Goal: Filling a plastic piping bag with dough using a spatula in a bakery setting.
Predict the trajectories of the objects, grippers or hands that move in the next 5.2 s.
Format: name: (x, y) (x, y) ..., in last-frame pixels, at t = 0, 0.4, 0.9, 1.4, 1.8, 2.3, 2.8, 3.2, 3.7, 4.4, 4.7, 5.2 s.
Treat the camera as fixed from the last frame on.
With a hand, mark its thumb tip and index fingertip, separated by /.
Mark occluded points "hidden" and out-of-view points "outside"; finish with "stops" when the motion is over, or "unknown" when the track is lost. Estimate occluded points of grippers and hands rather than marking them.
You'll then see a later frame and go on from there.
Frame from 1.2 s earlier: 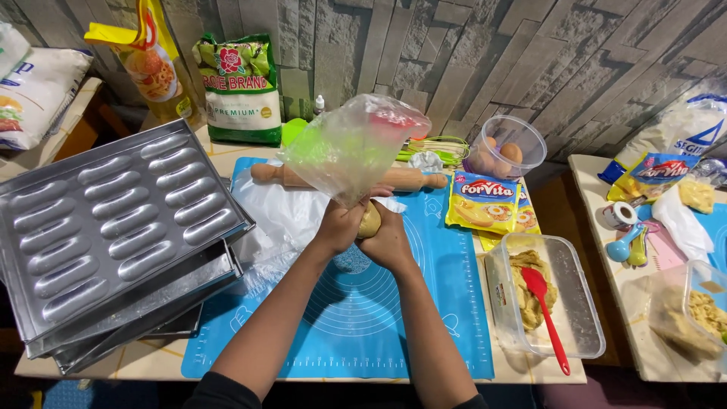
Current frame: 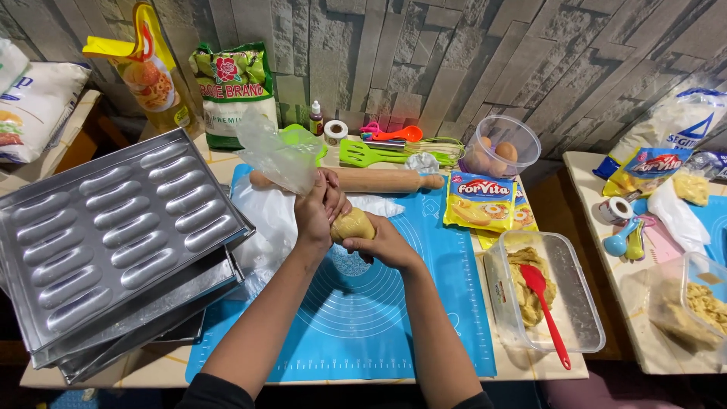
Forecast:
clear piping bag with dough: (350, 225) (354, 225) (372, 230) (368, 236) (370, 233) (367, 230) (355, 239) (355, 245) (331, 231) (327, 238) stops
left hand: (317, 171)/(333, 183) (315, 164)/(328, 166) (351, 243)/(360, 196) (352, 240)/(364, 265) (359, 241)/(360, 251) (353, 255)/(359, 258) (341, 298)/(348, 306) (340, 240)/(365, 238) (336, 211)/(334, 208) (328, 213)/(324, 210) (330, 213)/(325, 210) (334, 225)/(332, 200)
right hand: (339, 245)/(342, 229) (351, 248)/(348, 219) (379, 245)/(370, 217) (397, 213)/(394, 214) (394, 216)/(391, 247) (344, 238)/(350, 263) (337, 263)/(322, 250) (347, 272)/(347, 292) (338, 252)/(339, 269) (341, 243)/(339, 259) (341, 246)/(342, 254) (340, 263)/(342, 267)

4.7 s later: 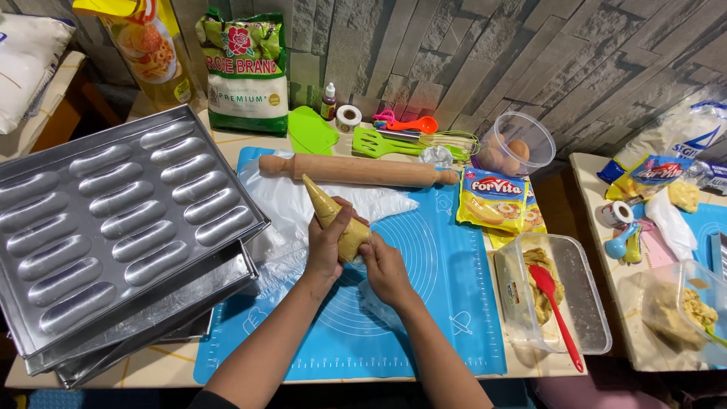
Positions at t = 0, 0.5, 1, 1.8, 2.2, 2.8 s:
left hand: (352, 206)/(344, 201) (359, 220)/(353, 192) (347, 207)/(349, 203) (376, 241)/(368, 205) (350, 207)/(350, 206) (351, 217)/(349, 198)
right hand: (361, 240)/(358, 248) (356, 257)/(357, 261) (359, 255)/(358, 267) (362, 246)/(360, 271) (350, 250)/(348, 245) (360, 252)/(355, 247)

